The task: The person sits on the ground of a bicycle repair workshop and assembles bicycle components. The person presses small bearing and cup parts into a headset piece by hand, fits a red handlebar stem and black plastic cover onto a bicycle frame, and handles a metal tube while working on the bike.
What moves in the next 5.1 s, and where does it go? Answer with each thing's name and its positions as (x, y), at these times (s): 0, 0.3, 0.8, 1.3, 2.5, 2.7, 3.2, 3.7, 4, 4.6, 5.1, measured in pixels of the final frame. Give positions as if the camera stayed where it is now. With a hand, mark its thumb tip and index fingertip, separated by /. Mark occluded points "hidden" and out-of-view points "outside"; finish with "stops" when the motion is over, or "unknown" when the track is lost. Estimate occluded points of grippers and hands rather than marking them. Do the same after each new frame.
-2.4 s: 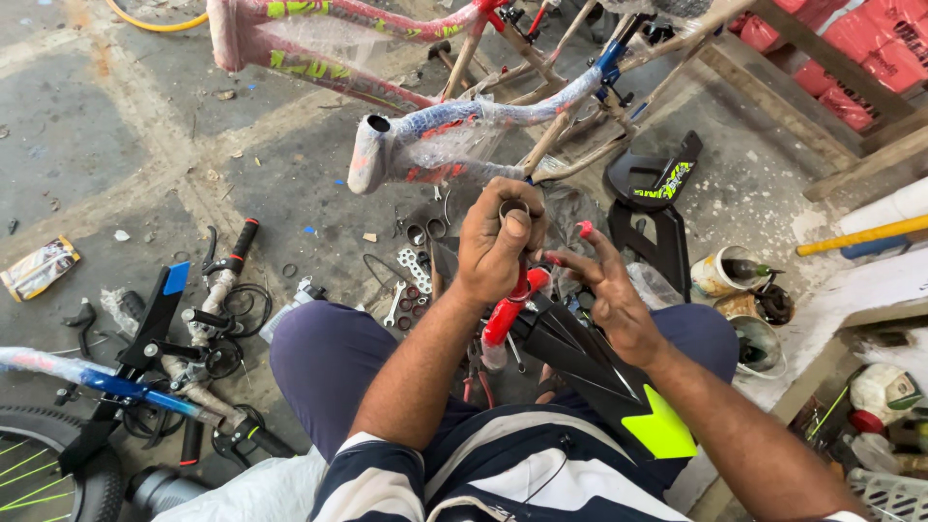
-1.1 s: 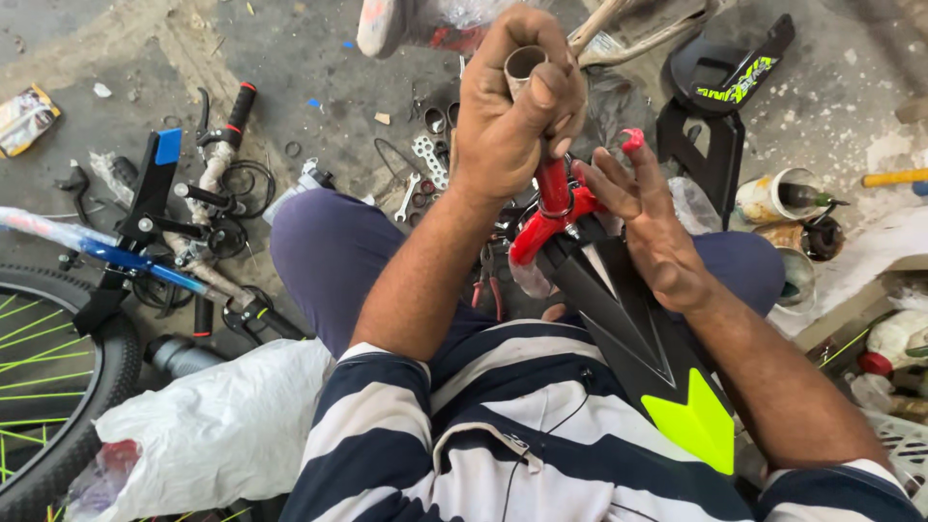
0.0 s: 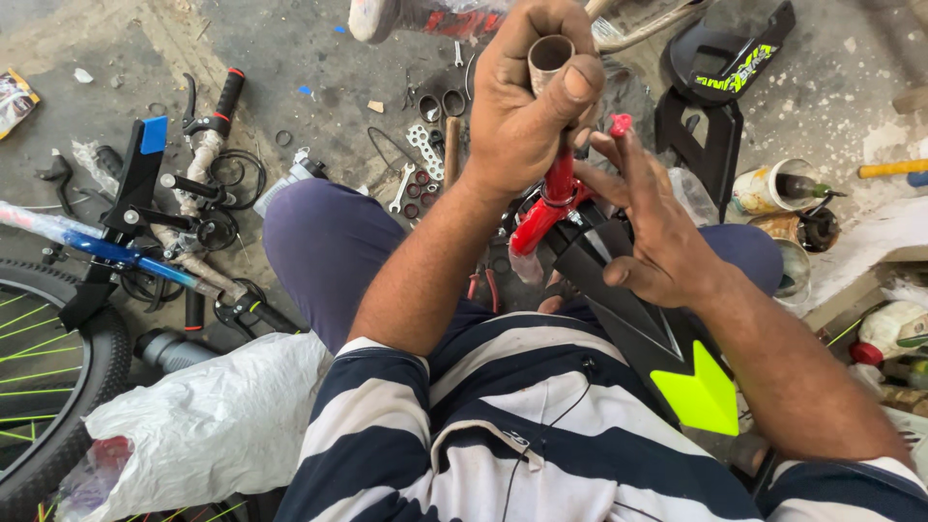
red bicycle fork with black and neon-yellow mudguard: (558, 203) (552, 197) (568, 188) (582, 179) (596, 187) (599, 184) (597, 184) (598, 178) (605, 170) (600, 168) (605, 155)
left hand: (578, 77)/(582, 57) (583, 66)/(581, 54) (605, 57)/(578, 51) (588, 64)/(580, 37) (646, 79)/(647, 43) (646, 81)/(648, 45) (647, 84)/(649, 48) (640, 77)/(629, 48) (634, 68)/(612, 47) (628, 67)/(606, 44) (637, 73)/(615, 46)
right hand: (606, 280)/(636, 129) (591, 282)/(626, 129) (585, 288)/(627, 137) (573, 270)/(634, 136) (621, 242)/(642, 160) (617, 221)/(627, 167) (608, 219)/(628, 168) (591, 228)/(654, 131) (572, 230)/(643, 152) (583, 233)/(654, 160) (612, 213)/(675, 134)

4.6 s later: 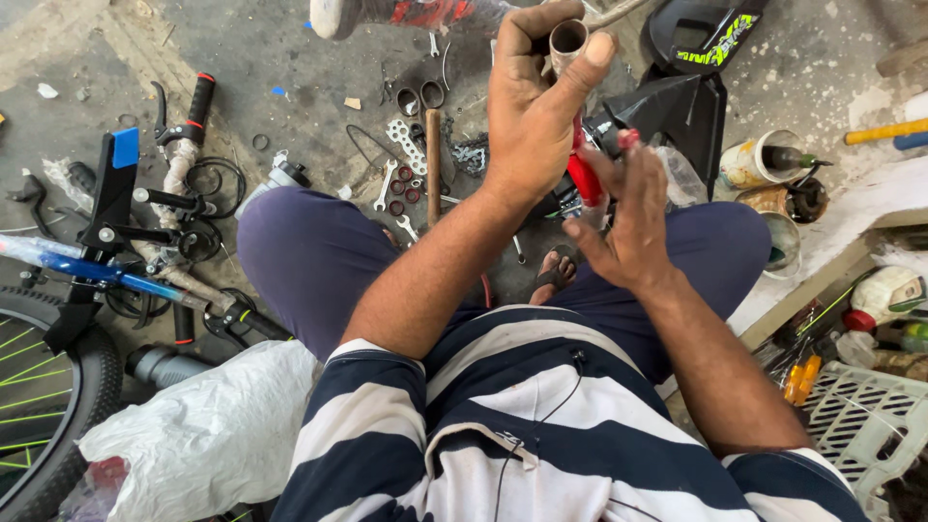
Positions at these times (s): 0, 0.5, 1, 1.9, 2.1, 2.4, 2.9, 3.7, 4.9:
left hand: (600, 50)/(576, 27) (610, 56)/(585, 28) (609, 54)/(585, 27) (677, 133)/(658, 91) (677, 145)/(671, 107) (682, 155)/(680, 119) (682, 170)/(681, 140) (665, 160)/(688, 112) (675, 154)/(695, 105)
right hand: (566, 223)/(634, 145) (595, 202)/(655, 116) (570, 218)/(640, 132) (705, 201)/(831, 83) (690, 189)/(803, 41) (672, 199)/(710, 31) (648, 213)/(655, 59) (661, 228)/(718, 62) (690, 214)/(777, 124)

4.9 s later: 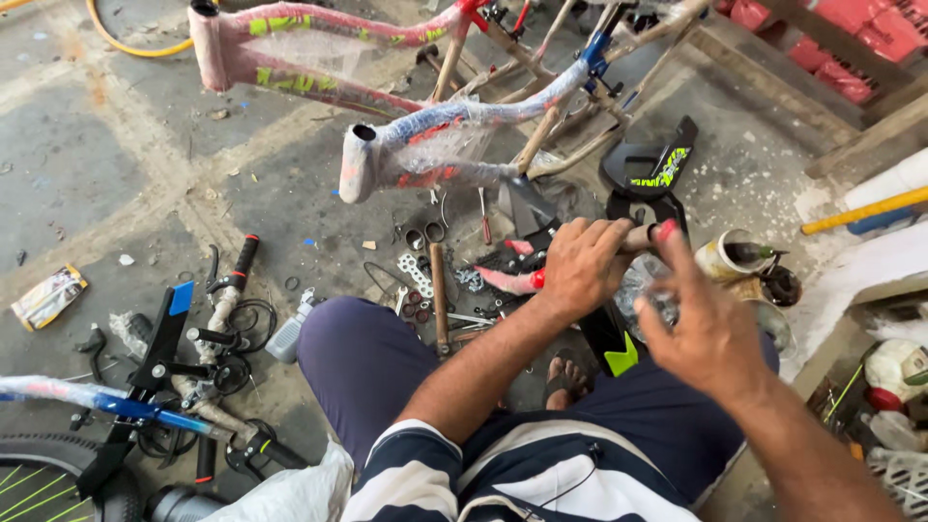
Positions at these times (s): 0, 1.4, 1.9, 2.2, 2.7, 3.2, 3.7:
red bicycle fork with black and neon-yellow mudguard: (566, 270) (546, 258) (546, 260) (544, 258) (544, 267) (535, 260) (540, 254)
left hand: (630, 259)/(631, 222) (614, 259)/(591, 246) (615, 274)/(598, 256) (610, 274)/(594, 259) (613, 277)/(595, 269) (599, 271)/(582, 260) (607, 264)/(588, 254)
right hand: (644, 303)/(680, 230) (648, 282)/(646, 239) (642, 306)/(626, 220) (649, 276)/(662, 198) (616, 245)/(629, 228) (707, 252)/(678, 209) (642, 327)/(680, 249)

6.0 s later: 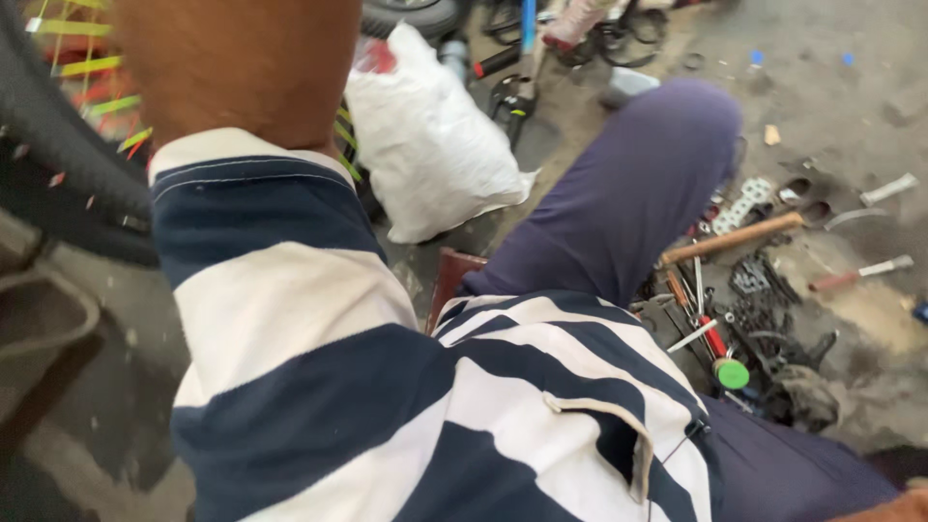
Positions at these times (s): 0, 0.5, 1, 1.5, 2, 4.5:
red bicycle fork with black and neon-yellow mudguard: hidden hidden (369, 66) (398, 79) (559, 159) (559, 159)
blue bicycle fork with black and blue mudguard: (529, 22) (529, 22) (529, 22) (529, 22) outside hidden

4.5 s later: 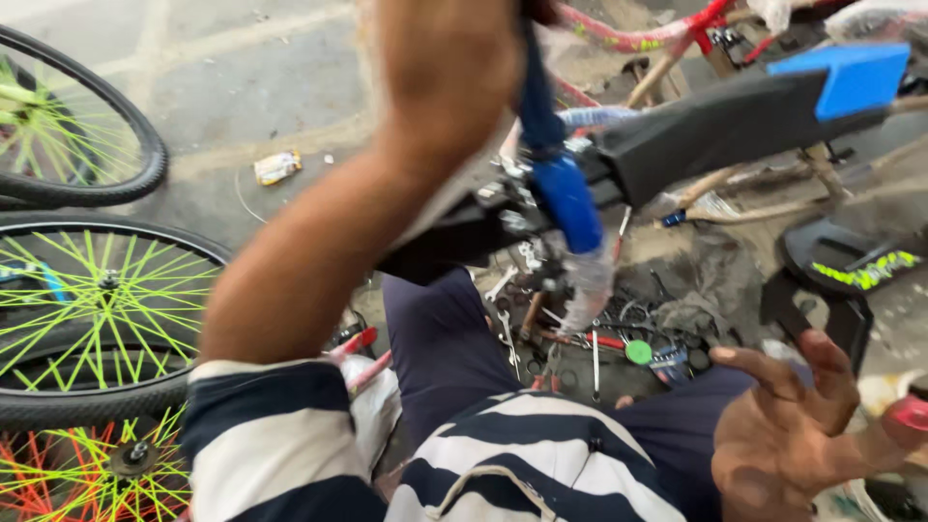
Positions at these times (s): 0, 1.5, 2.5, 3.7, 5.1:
blue bicycle fork with black and blue mudguard: hidden (584, 249) (575, 251) (581, 248) (565, 258)
right hand: (752, 465)/(905, 398) (640, 310)/(631, 236) (596, 300)/(613, 247) (627, 325)/(662, 232) (587, 319)/(609, 255)

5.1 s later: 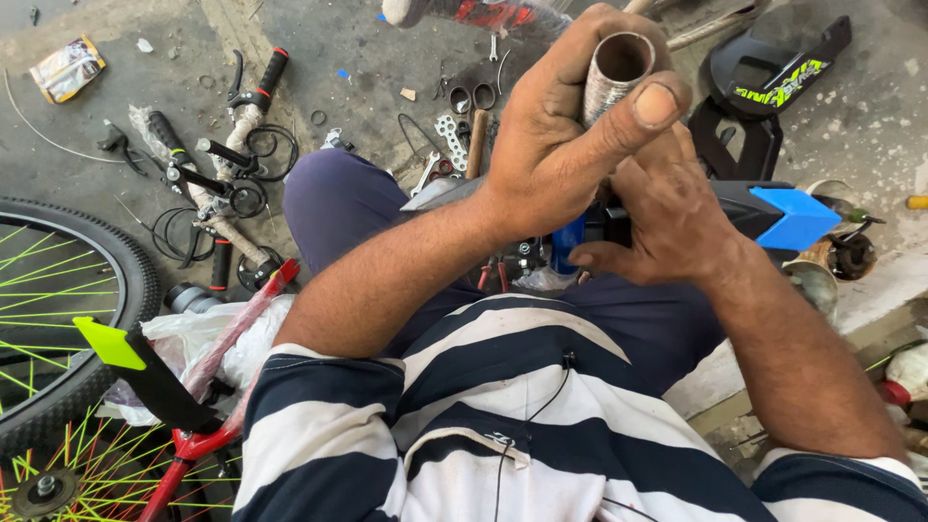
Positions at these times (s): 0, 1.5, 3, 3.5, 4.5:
blue bicycle fork with black and blue mudguard: (571, 225) (589, 199) (602, 214) (602, 218) (592, 198)
left hand: (659, 109)/(657, 79) (611, 72)/(653, 51) (728, 116)/(678, 69) (716, 112)/(662, 75) (696, 95)/(639, 72)
right hand: (574, 258)/(591, 160) (577, 291)/(649, 154) (589, 304)/(655, 187) (610, 244)/(620, 183) (598, 235)/(598, 172)

